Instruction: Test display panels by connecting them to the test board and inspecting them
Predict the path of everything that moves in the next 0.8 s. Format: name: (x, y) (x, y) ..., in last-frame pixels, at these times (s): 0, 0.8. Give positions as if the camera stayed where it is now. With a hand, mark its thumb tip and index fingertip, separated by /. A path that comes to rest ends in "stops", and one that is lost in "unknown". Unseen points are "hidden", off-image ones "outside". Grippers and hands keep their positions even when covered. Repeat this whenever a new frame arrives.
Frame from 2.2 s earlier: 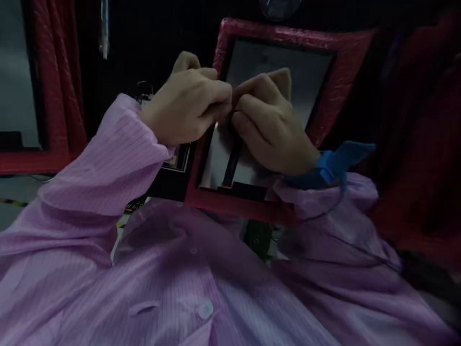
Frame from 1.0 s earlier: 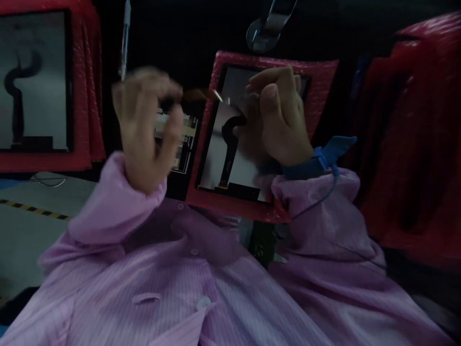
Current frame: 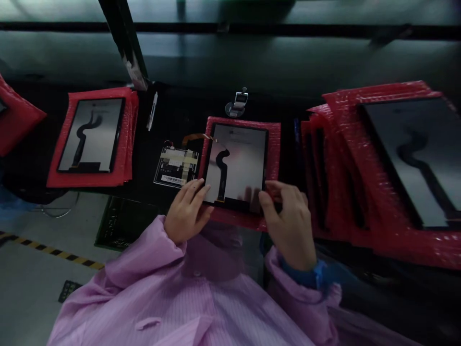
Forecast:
display panel with black flex cable: (236, 166) (240, 127)
right hand: (366, 192)/(366, 185) (368, 191)/(380, 172)

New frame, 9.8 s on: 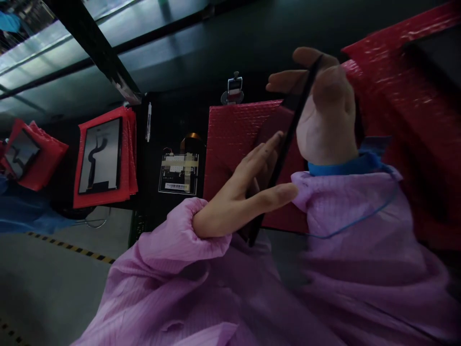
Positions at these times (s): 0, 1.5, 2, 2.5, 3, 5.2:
display panel with black flex cable: (285, 149) hidden (249, 148) (230, 219) stops
blue pen: hidden hidden hidden (297, 83) (297, 83) (269, 245)
orange test board ribbon cable: (192, 140) (192, 140) (192, 140) (182, 117) hidden (161, 202)
left hand: (403, 184)/(403, 142) (313, 203)/(314, 185) (309, 202)/(312, 181) (302, 146)/(307, 135) (312, 159)/(308, 165) (342, 249)/(343, 218)

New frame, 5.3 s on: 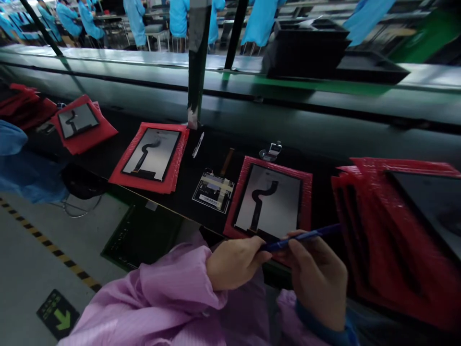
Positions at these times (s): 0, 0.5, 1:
blue pen: (303, 237) (324, 258) (398, 201)
blue pen cap: (272, 247) (290, 273) (264, 227)
left hand: (376, 251)/(370, 247) (380, 255)/(364, 276) (363, 258)/(348, 279)
right hand: (390, 236)/(391, 236) (395, 246)/(384, 258) (448, 218)/(438, 227)

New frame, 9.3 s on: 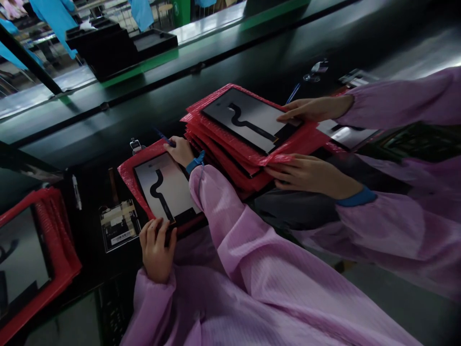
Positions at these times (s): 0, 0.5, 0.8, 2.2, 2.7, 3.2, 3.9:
display panel with black flex cable: (166, 190) (167, 223) (275, 262) stops
red bubble wrap sleeve: (164, 190) (161, 221) (269, 264) stops
blue pen: (164, 137) (218, 199) (216, 273) hidden hidden (249, 197) (249, 197)
blue pen cap: hidden (189, 227) (191, 301) hidden hidden hidden hidden
orange test board ribbon cable: (113, 185) (113, 185) (113, 185) (113, 185) (113, 185) (116, 254) (178, 204)
left hand: (280, 227)/(278, 220) (283, 231)/(279, 224) (301, 255)/(299, 245) (295, 236)/(292, 231) (296, 235)/(293, 232) (238, 191)/(229, 193) (229, 175)/(235, 182)
right hand: (276, 136)/(282, 150) (294, 181)/(297, 193) (291, 242)/(299, 249) (280, 191)/(279, 184) unknown

